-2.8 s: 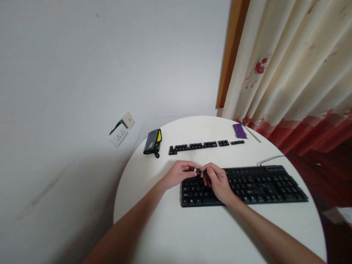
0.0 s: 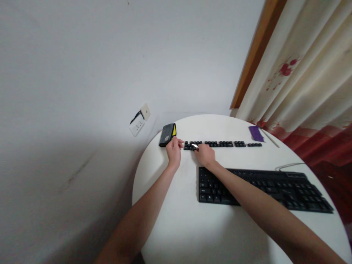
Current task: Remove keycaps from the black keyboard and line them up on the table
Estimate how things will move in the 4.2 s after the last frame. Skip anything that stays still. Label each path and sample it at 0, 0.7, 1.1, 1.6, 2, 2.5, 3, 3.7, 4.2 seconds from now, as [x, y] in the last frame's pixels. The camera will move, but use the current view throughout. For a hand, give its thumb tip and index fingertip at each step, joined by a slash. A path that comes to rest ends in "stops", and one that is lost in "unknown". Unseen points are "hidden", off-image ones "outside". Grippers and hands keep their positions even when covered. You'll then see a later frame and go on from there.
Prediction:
wire keycap puller: [195, 147] [195, 147] [215, 139] [230, 171] [234, 170] [222, 174] [230, 172] [232, 172] [233, 171]
left hand: [176, 136]/[183, 143] [177, 136]/[184, 144] [178, 137]/[185, 144] [194, 144]/[198, 152] [201, 149]/[204, 157] [202, 149]/[204, 157] [203, 150]/[206, 159] stops
right hand: [197, 150]/[197, 152] [196, 150]/[197, 152] [211, 137]/[206, 145] [228, 163]/[227, 171] [227, 167]/[227, 174] [216, 170]/[219, 179] [222, 170]/[223, 177] [224, 169]/[225, 177] [225, 167]/[226, 176]

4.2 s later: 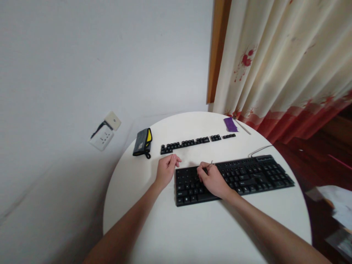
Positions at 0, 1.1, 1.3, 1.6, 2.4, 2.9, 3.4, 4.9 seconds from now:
wire keycap puller: [206, 169] [208, 171] [207, 172] [208, 172] [210, 171] [203, 176] [202, 177] [179, 150]
black keycap: hidden [193, 171] [192, 172] [193, 171] [190, 168] [191, 171] [192, 173] [178, 154]
left hand: [176, 155]/[180, 163] [193, 174]/[195, 168] [192, 176]/[194, 171] [192, 176]/[195, 171] [191, 171]/[192, 170] [191, 174]/[191, 170] [192, 175]/[192, 172] [151, 147]/[159, 152]
right hand: [198, 168]/[200, 176] [198, 170]/[196, 174] [196, 172]/[195, 175] [197, 171]/[195, 174] [206, 167]/[199, 170] [196, 176]/[193, 172] [196, 177]/[192, 174] [180, 156]/[182, 156]

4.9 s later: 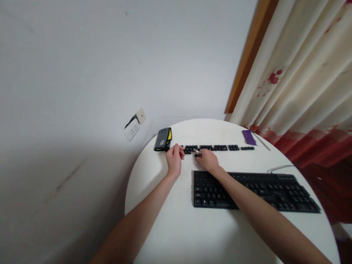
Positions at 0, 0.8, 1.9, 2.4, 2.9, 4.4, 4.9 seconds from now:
wire keycap puller: [197, 153] [193, 152] [194, 149] [193, 149] [194, 149] [231, 174] [229, 176]
left hand: [178, 144]/[183, 150] [178, 144]/[184, 151] [180, 144]/[185, 151] [180, 145]/[186, 152] [182, 145]/[186, 152] [211, 171]/[211, 176] [211, 170]/[212, 176]
right hand: [198, 158]/[199, 158] [199, 156]/[197, 153] [196, 155]/[197, 154] [195, 155]/[197, 154] [196, 155]/[197, 154] [225, 173]/[223, 180] [224, 173]/[222, 180]

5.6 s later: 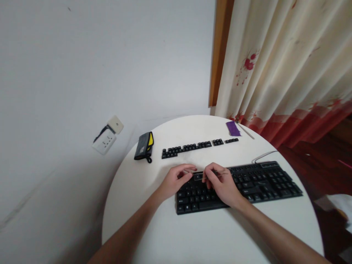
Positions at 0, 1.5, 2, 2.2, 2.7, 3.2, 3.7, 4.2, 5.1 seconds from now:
wire keycap puller: [212, 172] [212, 181] [213, 177] [222, 175] [206, 182] [201, 177] [184, 156] [183, 154] [182, 153]
black keycap: [196, 175] [196, 179] [194, 175] [191, 172] [194, 178] [193, 173] [182, 161] [182, 158] [180, 155]
left hand: [192, 174]/[196, 168] [195, 181]/[196, 176] [194, 178]/[195, 175] [192, 175]/[193, 171] [194, 181]/[192, 176] [169, 157]/[176, 165] [153, 153]/[159, 164] stops
right hand: [206, 170]/[206, 179] [203, 177]/[200, 181] [211, 171]/[206, 179] [219, 167]/[213, 177] [198, 182]/[196, 179] [195, 177]/[195, 176] [185, 162]/[186, 161] [183, 161]/[186, 161] [181, 157]/[183, 158]

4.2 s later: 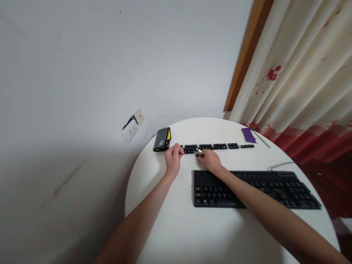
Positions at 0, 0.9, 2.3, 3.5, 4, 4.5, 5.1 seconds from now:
wire keycap puller: [200, 151] [198, 150] [238, 168] [233, 176] [234, 172] [233, 176] [235, 180]
left hand: [179, 144]/[182, 155] [180, 144]/[184, 156] [187, 150]/[189, 161] [194, 155]/[196, 166] [203, 159]/[204, 168] [217, 179]/[218, 169] [216, 178]/[215, 175]
right hand: [199, 158]/[202, 159] [198, 154]/[199, 155] [233, 160]/[231, 170] [228, 171]/[229, 180] [230, 167]/[230, 176] [227, 175]/[225, 179] [224, 177]/[221, 179]

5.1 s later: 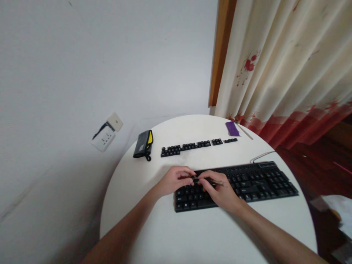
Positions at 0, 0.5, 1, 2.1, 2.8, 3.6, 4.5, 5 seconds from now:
wire keycap puller: [212, 181] [210, 180] [211, 180] [213, 178] [217, 174] [208, 183] [207, 182] [207, 176]
black keycap: [196, 180] [196, 180] [195, 180] [197, 177] [192, 170] [194, 175] [195, 178] [196, 171]
left hand: [194, 182]/[195, 177] [195, 182]/[195, 178] [194, 183]/[194, 177] [195, 181]/[198, 176] [192, 174]/[192, 170] [193, 177]/[193, 173] [194, 181]/[194, 166] [185, 165]/[186, 165]
right hand: [201, 180]/[198, 182] [201, 179]/[197, 183] [200, 180]/[197, 183] [202, 176]/[199, 179] [213, 169]/[208, 176] [198, 182]/[197, 179] [198, 181]/[196, 180] [198, 175]/[198, 174]

